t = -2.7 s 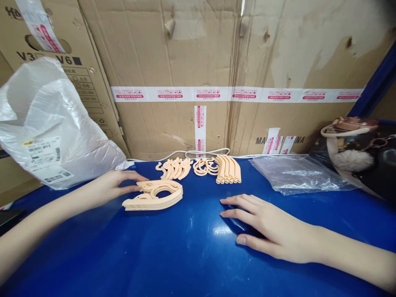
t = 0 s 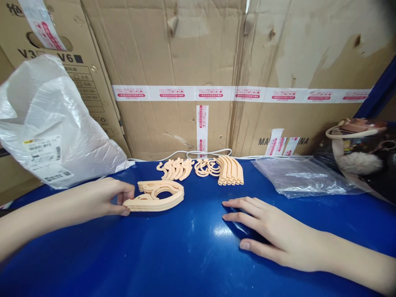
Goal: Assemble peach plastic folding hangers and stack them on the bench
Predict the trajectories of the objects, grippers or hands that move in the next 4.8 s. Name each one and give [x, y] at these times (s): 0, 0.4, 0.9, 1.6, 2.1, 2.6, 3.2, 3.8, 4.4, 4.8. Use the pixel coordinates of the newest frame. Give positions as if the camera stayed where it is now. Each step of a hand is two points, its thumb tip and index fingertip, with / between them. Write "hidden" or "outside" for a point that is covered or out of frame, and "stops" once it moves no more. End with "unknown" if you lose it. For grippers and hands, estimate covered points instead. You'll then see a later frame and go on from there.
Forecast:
long curved peach hanger arm: hidden hidden hidden hidden [236, 168] [240, 163] [239, 232] [235, 266] stops
long curved peach hanger arm: hidden hidden hidden hidden [240, 167] [243, 162] [240, 226] [231, 252] stops
peach hanger hook: hidden hidden hidden hidden hidden hidden hidden hidden [211, 168] [208, 153]
left hand: [129, 210]/[121, 211] [130, 211]/[123, 210] [155, 195]/[152, 189] [227, 242]/[234, 218] [227, 240]/[234, 217] [226, 240]/[234, 215] [225, 230]/[215, 228] [211, 268]/[198, 255] [215, 265]/[203, 257] [215, 269]/[204, 259]
right hand: [243, 247]/[224, 222] [244, 248]/[224, 222] [243, 234]/[226, 215] [229, 159]/[237, 159] [227, 160]/[234, 160] [234, 156]/[237, 159] [237, 237]/[226, 230] [236, 244]/[234, 231] [209, 168]/[214, 166] [207, 161]/[210, 163]

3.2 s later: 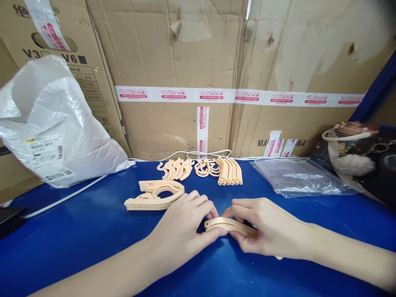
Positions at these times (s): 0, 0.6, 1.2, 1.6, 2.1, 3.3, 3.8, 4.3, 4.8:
long curved peach hanger arm: [238, 229] [235, 261] [235, 261] [236, 261] [236, 262] [232, 263] stops
long curved peach hanger arm: [239, 224] [231, 249] [232, 250] [231, 251] [231, 251] [225, 251] stops
peach hanger hook: hidden hidden [211, 168] [209, 154] [235, 213] stops
short peach hanger extension with hooked end: [166, 172] [166, 172] [166, 172] [166, 172] [166, 172] [166, 172] [165, 171] [162, 172] [153, 164]
left hand: [226, 227]/[216, 226] [212, 263]/[200, 251] [216, 261]/[205, 253] [216, 264]/[205, 254] [217, 274]/[205, 257] [168, 152]/[155, 161] [164, 165]/[159, 168] [162, 165]/[158, 166] [160, 154]/[158, 156]
right hand: [237, 234]/[226, 228] [236, 241]/[234, 228] [209, 168]/[214, 167] [208, 161]/[210, 163] [248, 225]/[249, 231] [250, 222]/[246, 226] stops

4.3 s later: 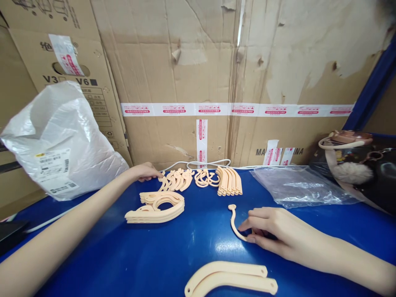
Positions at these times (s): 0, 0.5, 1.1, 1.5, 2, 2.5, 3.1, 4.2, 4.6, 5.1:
long curved peach hanger arm: [232, 280] [232, 280] [232, 280] [232, 280] [232, 280] [232, 280] [232, 280] [239, 263] [240, 270] [230, 218]
long curved peach hanger arm: [225, 266] [225, 266] [225, 266] [225, 266] [225, 266] [225, 266] [225, 266] [234, 252] stops
peach hanger hook: [234, 227] [234, 227] [246, 230] [246, 230] [246, 230] [246, 230] [246, 230] [253, 215] [237, 201] [238, 201]
short peach hanger extension with hooked end: [163, 182] [154, 175] [206, 196] [215, 204] [210, 208] stops
left hand: [163, 176]/[160, 177] [162, 165]/[159, 167] [217, 189]/[214, 182] [219, 208]/[221, 200] [207, 233]/[217, 213] [202, 231]/[211, 215] [205, 229]/[213, 214] [220, 258]/[211, 259] [227, 281]/[213, 272] [214, 218]/[207, 222]
right hand: [250, 235]/[243, 238] [250, 235]/[244, 237] [236, 200]/[229, 191] [220, 204]/[220, 203] [221, 206]/[224, 208] [223, 207]/[226, 205] [240, 202]/[240, 203] [241, 216]/[238, 218] [233, 217]/[232, 225] [233, 219]/[231, 226]

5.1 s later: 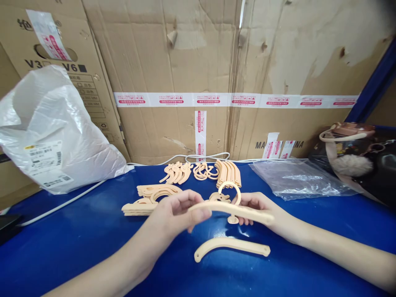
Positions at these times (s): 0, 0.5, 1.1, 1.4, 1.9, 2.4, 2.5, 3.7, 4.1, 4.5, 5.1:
long curved peach hanger arm: [229, 210] [206, 218] [199, 227] [201, 228] [201, 227] [199, 227] [199, 227] [198, 228] [194, 231] [185, 244] [181, 250]
long curved peach hanger arm: [230, 243] [230, 243] [230, 243] [230, 243] [230, 243] [230, 243] [230, 243] [230, 243] [230, 242] [231, 238] [237, 224]
peach hanger hook: [237, 193] [236, 195] [235, 193] [235, 192] [232, 194] [235, 193] [234, 193] [235, 195] [229, 188] [207, 186] [208, 193]
left hand: [212, 210]/[205, 214] [209, 212]/[208, 228] [210, 226]/[209, 236] [213, 231]/[217, 236] [215, 230]/[222, 224] [213, 230]/[219, 227] [212, 230]/[218, 226] [213, 231]/[220, 221] [208, 230]/[222, 213] [215, 212]/[207, 215] [210, 208]/[213, 219]
right hand: [232, 210]/[229, 217] [231, 211]/[228, 216] [229, 206]/[230, 199] [229, 205]/[229, 195] [229, 206]/[220, 181] [227, 205]/[223, 182] [226, 205]/[223, 181] [228, 201]/[222, 182] [225, 234]/[219, 204] [232, 237]/[226, 246] [228, 228]/[216, 220]

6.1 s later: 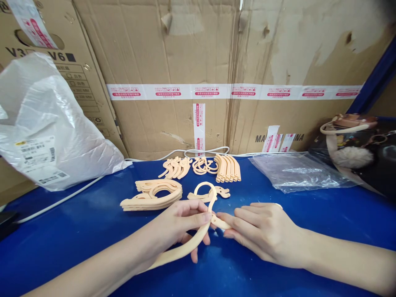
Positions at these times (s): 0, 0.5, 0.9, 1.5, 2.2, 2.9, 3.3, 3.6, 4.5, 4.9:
long curved peach hanger arm: [181, 252] [185, 249] [174, 252] [178, 242] [223, 240] [240, 206] [241, 208] [242, 210] [259, 232] [247, 224]
long curved peach hanger arm: [240, 229] [241, 226] [239, 221] [231, 204] [231, 187] [240, 184] [241, 189] [241, 191] [243, 194] [241, 187]
peach hanger hook: [213, 191] [213, 192] [226, 199] [226, 200] [227, 189] [239, 196] [241, 199] [241, 200] [246, 204] [239, 195]
short peach hanger extension with hooked end: [209, 196] [209, 196] [209, 196] [209, 196] [209, 196] [207, 197] [205, 202] [204, 205] [204, 208] [208, 215]
left hand: [215, 212]/[212, 223] [221, 215]/[213, 225] [221, 239]/[213, 248] [217, 238]/[210, 246] [218, 245]/[216, 247] [218, 237]/[216, 193] [207, 224]/[210, 207] [189, 217]/[205, 207] [195, 218]/[212, 200] [192, 222]/[215, 204]
right hand: [229, 233]/[219, 218] [229, 231]/[223, 224] [228, 233]/[231, 223] [227, 229]/[229, 203] [236, 201]/[236, 205] [261, 194]/[249, 198] [258, 194]/[251, 199] [262, 196]/[251, 201] [241, 238]/[251, 229] [243, 227]/[249, 234]

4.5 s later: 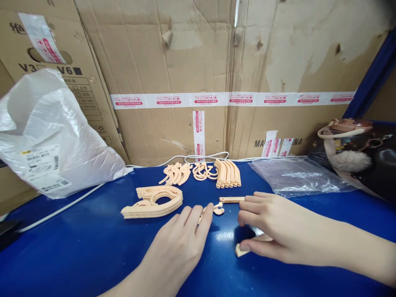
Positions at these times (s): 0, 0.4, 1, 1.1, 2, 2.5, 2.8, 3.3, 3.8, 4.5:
long curved peach hanger arm: [260, 239] [248, 231] [242, 231] [242, 228] [242, 226] [242, 228] [241, 229] [240, 229] [236, 230] [240, 241]
long curved peach hanger arm: [243, 200] [240, 193] [238, 191] [239, 191] [239, 186] [238, 192] [237, 193] [236, 194] [235, 193] [235, 186]
peach hanger hook: [246, 210] [239, 201] [235, 205] [235, 204] [236, 200] [234, 205] [234, 206] [233, 207] [231, 206] [228, 193]
short peach hanger extension with hooked end: [204, 215] [208, 222] [207, 220] [206, 219] [205, 228] [207, 229] [207, 230] [206, 231] [203, 224] [202, 222]
left hand: [196, 225]/[212, 206] [193, 229]/[215, 211] [208, 223]/[214, 227] [207, 222]/[214, 227] [217, 236]/[212, 232] [209, 235]/[209, 222] [211, 238]/[209, 229] [213, 237]/[207, 233] [211, 240]/[210, 244] [208, 257]/[209, 264]
right hand: [242, 245]/[252, 236] [243, 234]/[250, 241] [232, 237]/[227, 229] [231, 235]/[223, 224] [232, 231]/[220, 220] [232, 237]/[219, 227] [233, 238]/[220, 230] [233, 239]/[220, 232] [234, 242]/[223, 225] [243, 194]/[229, 195]

